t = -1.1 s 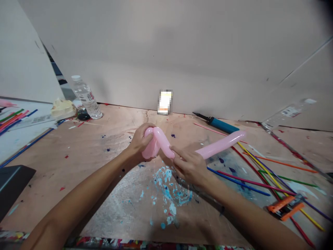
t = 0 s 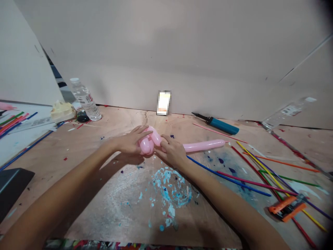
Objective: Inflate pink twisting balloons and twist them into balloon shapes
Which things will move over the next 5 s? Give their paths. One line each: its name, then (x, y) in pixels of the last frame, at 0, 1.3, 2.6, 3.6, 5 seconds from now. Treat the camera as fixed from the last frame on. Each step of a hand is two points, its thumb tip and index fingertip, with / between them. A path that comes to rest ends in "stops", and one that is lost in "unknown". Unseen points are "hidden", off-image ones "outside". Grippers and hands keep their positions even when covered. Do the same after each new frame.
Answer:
pink twisting balloon: (155, 140) (159, 140) (159, 142) (160, 140) (166, 143)
left hand: (142, 150)/(152, 133) (157, 148)/(159, 127) (160, 150)/(158, 130) (163, 146)/(158, 129) (159, 142)/(163, 135)
right hand: (156, 150)/(160, 146) (165, 142)/(167, 135) (172, 138)/(173, 135) (168, 142)/(173, 145) (165, 145)/(164, 142)

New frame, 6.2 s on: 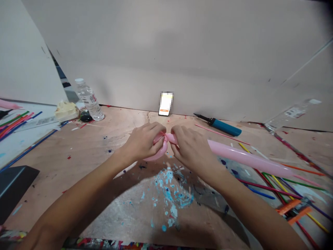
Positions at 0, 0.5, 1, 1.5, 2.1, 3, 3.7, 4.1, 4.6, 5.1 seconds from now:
pink twisting balloon: (165, 141) (163, 141) (158, 135) (159, 134) (159, 125) (152, 133) (153, 124) (148, 120) (156, 120) (159, 131)
left hand: (162, 138)/(164, 133) (158, 134)/(162, 132) (154, 126)/(156, 118) (154, 127)/(159, 123) (145, 116)/(149, 113) (135, 111)/(144, 108) (156, 140)/(143, 95) (150, 132)/(141, 105) (147, 133)/(143, 108) (150, 133)/(153, 117)
right hand: (172, 140)/(173, 136) (170, 141)/(170, 137) (166, 140)/(164, 125) (166, 141)/(162, 128) (160, 130)/(158, 121) (150, 142)/(157, 116) (151, 142)/(161, 105) (156, 131)/(157, 107) (166, 126)/(157, 115) (160, 142)/(158, 130)

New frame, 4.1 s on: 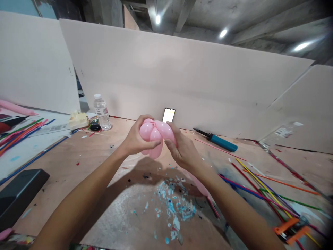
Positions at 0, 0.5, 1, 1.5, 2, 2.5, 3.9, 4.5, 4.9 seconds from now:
pink twisting balloon: (159, 133) (165, 133) (167, 143) (163, 143) (162, 143) (163, 145) (167, 154) (162, 147) (164, 150)
left hand: (160, 143)/(154, 121) (157, 144)/(155, 123) (157, 144)/(162, 131) (158, 144)/(163, 133) (160, 148)/(166, 133) (161, 149)/(167, 134) (166, 163)/(175, 144) (162, 155)/(166, 139) (166, 160)/(168, 141)
right hand: (166, 142)/(167, 123) (174, 139)/(166, 130) (168, 152)/(166, 141) (172, 146)/(170, 146) (172, 143)/(169, 146) (171, 146)/(169, 147) (176, 153)/(174, 156) (171, 149)/(173, 155) (170, 150)/(172, 154)

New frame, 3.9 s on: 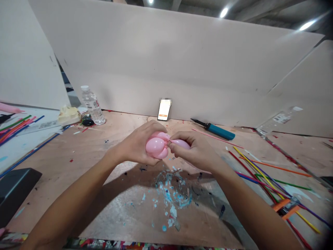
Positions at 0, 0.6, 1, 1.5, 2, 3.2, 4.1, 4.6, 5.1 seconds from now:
pink twisting balloon: (160, 146) (156, 140) (159, 142) (159, 125) (195, 78) (203, 139) (138, 158) (145, 153) (154, 135)
left hand: (159, 155)/(168, 135) (156, 147)/(160, 131) (162, 152)/(163, 133) (134, 117)/(139, 114) (143, 121)/(146, 119) (181, 163)/(177, 167) (113, 137)/(134, 131) (142, 138)/(148, 131) (154, 127)/(159, 121)
right hand: (170, 144)/(168, 148) (165, 141)/(168, 147) (165, 142)/(168, 145) (174, 130)/(172, 129) (210, 96)/(207, 100) (202, 145)/(201, 149) (155, 176)/(155, 176) unknown

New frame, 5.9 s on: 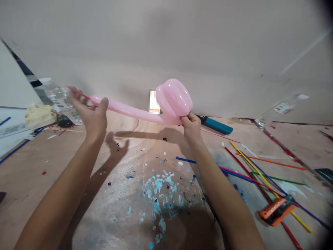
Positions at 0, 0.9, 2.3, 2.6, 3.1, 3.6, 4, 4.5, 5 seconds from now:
pink twisting balloon: (169, 104) (147, 153) (154, 156) (154, 151) (154, 152) (157, 150) (155, 148) (154, 152) (154, 150)
right hand: (180, 117)/(181, 120) (159, 150)/(160, 151) (163, 151)/(153, 145) (167, 150)/(155, 146) (157, 161)/(155, 151) (165, 154)/(156, 140) (165, 150)/(155, 136) (167, 154)/(160, 152) (167, 150)/(157, 138)

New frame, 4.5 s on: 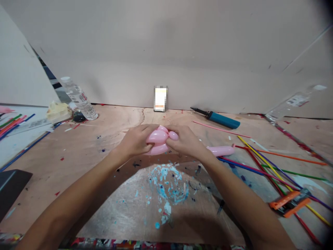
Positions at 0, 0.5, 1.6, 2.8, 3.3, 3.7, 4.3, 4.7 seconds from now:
pink twisting balloon: (159, 139) (159, 137) (152, 147) (148, 154) (155, 144) (156, 137) stops
left hand: (151, 141)/(160, 127) (151, 139)/(158, 123) (147, 147)/(155, 137) (148, 161)/(158, 144) (154, 154)/(155, 139) (160, 147)/(154, 132) (158, 147)/(154, 133) (159, 146)/(156, 137)
right hand: (171, 139)/(165, 139) (171, 136)/(162, 126) (166, 146)/(150, 136) (163, 151)/(145, 144) (158, 154)/(164, 145) (159, 144)/(161, 134) (160, 142)/(160, 133) (162, 141)/(160, 133)

